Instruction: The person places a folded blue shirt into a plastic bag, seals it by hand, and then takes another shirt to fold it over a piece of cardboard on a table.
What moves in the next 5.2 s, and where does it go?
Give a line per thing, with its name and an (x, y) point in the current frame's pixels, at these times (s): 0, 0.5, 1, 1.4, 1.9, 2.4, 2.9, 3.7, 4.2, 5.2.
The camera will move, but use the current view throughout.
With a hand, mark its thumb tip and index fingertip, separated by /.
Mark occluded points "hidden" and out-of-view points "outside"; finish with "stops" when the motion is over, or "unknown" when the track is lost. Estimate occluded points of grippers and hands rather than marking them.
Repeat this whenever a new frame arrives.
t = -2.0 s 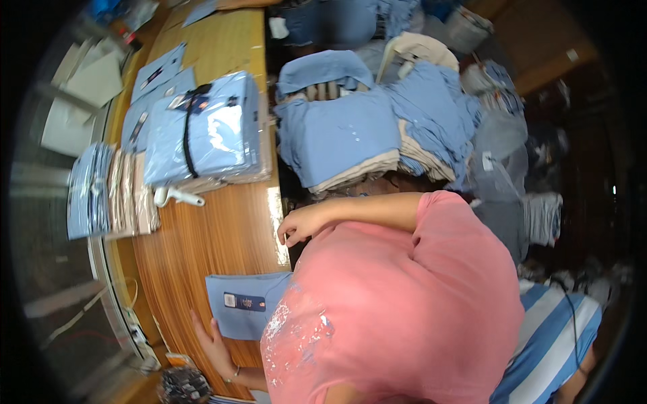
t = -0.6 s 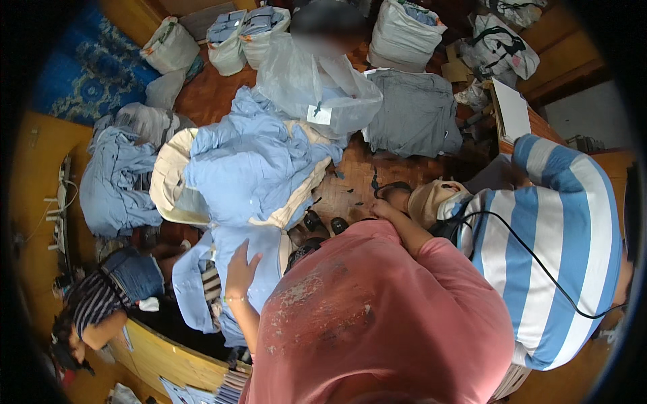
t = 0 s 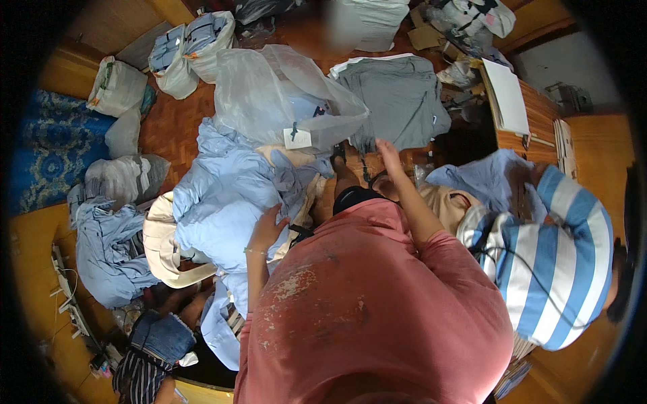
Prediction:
large translucent plastic bag with white label: (285, 99) (264, 99) (244, 90) (244, 99) (245, 114) (212, 105) (211, 108) (223, 114) (229, 130) hidden
left hand: (288, 220)/(279, 206) (273, 139)/(288, 141) (273, 117)/(280, 115) (277, 128)/(282, 124) (275, 135)/(276, 131) (258, 123)/(263, 124) (223, 134)/(226, 131) (221, 141)/(222, 145) (353, 58)/(359, 61) (377, 5)/(375, 8)
right hand: (377, 140)/(375, 142) (280, 125)/(276, 128) (275, 141)/(282, 142) (234, 50)/(231, 41) (248, 100)/(250, 103) (215, 77)/(215, 79) (205, 68)/(209, 73) (216, 68)/(223, 72) (183, 84)/(188, 87) (383, 70)/(385, 76)

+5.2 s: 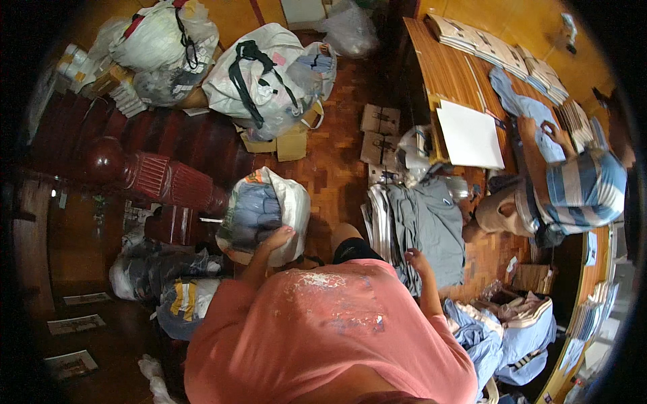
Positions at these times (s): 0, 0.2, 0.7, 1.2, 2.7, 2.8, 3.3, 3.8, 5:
left hand: (294, 231)/(293, 230) (310, 202)/(310, 198) (325, 156)/(325, 153) (276, 138)/(275, 142) (320, 32)/(320, 33) (324, 35)/(324, 37) (337, 42)/(338, 46) (342, 50)/(343, 52) (345, 43)/(347, 47)
right hand: (405, 254)/(405, 248) (385, 233)/(385, 230) (383, 139)/(381, 141) (361, 81)/(362, 85) (336, 15)/(336, 17) (338, 20)/(341, 21) (351, 35)/(354, 36) (353, 37)/(355, 33) (342, 26)/(341, 29)

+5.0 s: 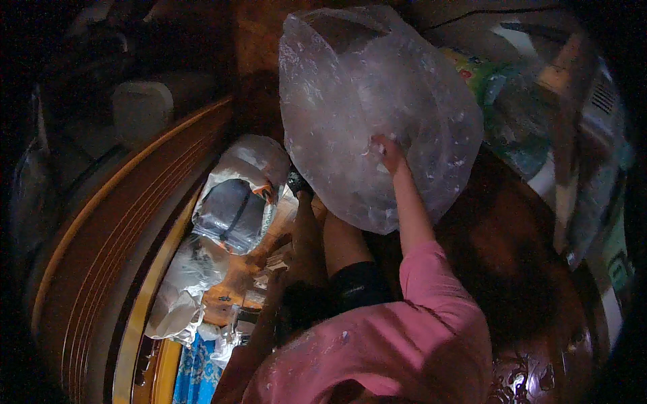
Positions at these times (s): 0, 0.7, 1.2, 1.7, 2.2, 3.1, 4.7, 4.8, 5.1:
bunch of clear plastic shirt bags: (379, 131) (464, 280) (185, 339) (203, 365) (204, 347) (227, 274) (364, 97) stops
left hand: (284, 272)/(286, 270) (251, 272)/(252, 264) (198, 325)/(206, 290) (219, 362)/(218, 347) (224, 342)/(220, 330) (233, 261)/(222, 240) (296, 58)/(277, 56) (295, 59)/(280, 58) (286, 51)/(289, 48)
right hand: (377, 140)/(370, 135) (504, 300)/(516, 265) (243, 356)/(217, 333) (206, 355)/(195, 334) (219, 325)/(196, 316) (259, 271)/(263, 232) (378, 132)/(376, 130) stops

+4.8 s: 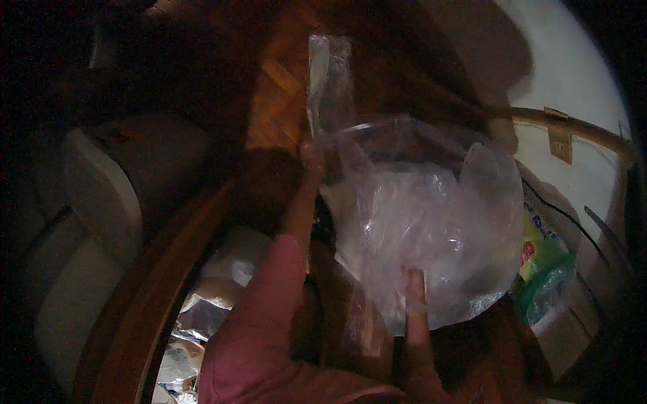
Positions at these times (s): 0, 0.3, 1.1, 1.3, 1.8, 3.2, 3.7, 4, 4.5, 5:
bunch of clear plastic shirt bags: (409, 230) (413, 233) (408, 234) (407, 258) outside outside outside outside outside outside
single clear plastic shirt bag: (331, 87) (339, 89) (325, 97) (275, 148) hidden hidden hidden hidden hidden hidden
left hand: (326, 137)/(308, 129) (325, 131)/(328, 125) (311, 144)/(295, 123) (280, 214)/(269, 181) outside outside outside outside outside (180, 390)/(184, 386)
right hand: (408, 270)/(405, 263) (406, 270)/(405, 260) (403, 269)/(402, 264) (414, 291)/(418, 281) outside outside outside outside outside outside

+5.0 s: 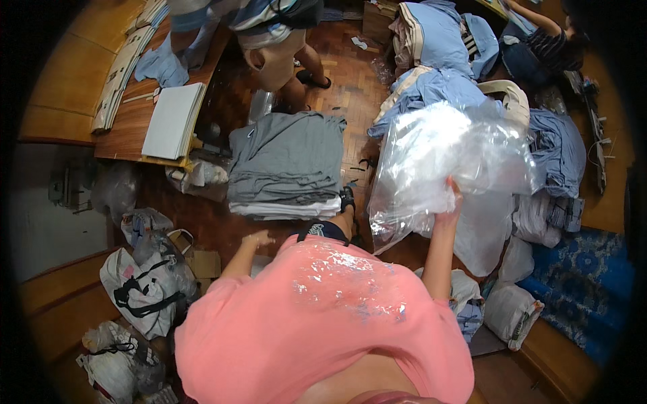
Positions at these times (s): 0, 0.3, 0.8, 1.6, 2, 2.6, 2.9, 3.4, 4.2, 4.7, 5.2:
bunch of clear plastic shirt bags: (440, 167) (448, 100) outside outside outside outside outside outside outside outside outside
left hand: (276, 240)/(271, 233) (298, 202)/(294, 198) (334, 112)/(330, 109) outside outside outside outside outside outside outside outside
right hand: (450, 180)/(445, 175) (461, 111)/(454, 107) outside outside outside outside outside outside outside outside outside

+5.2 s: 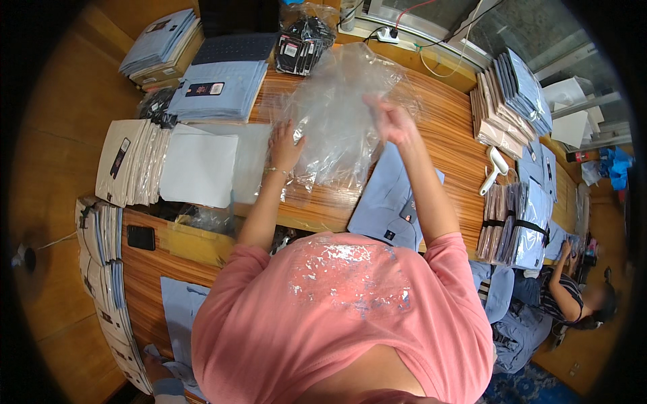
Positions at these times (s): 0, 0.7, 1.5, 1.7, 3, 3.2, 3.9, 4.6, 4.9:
bunch of clear plastic shirt bags: (334, 121) (334, 118) (334, 129) (339, 125) (338, 122) (346, 127) stops
left hand: (305, 139)/(288, 118) (315, 124)/(309, 109) (363, 96)/(364, 89) (352, 78)/(359, 76) (366, 156)/(362, 142) (327, 110)/(315, 99) (316, 102)/(315, 94) (315, 130)/(313, 112) (316, 123)/(305, 106)
right hand: (379, 98)/(368, 94) (338, 124)/(336, 123) (452, 182)/(451, 173) (455, 171)/(455, 155) (372, 137)/(372, 120) (376, 132)/(376, 112) (395, 120)/(396, 116) (395, 124)/(395, 123) (394, 120)/(392, 123)

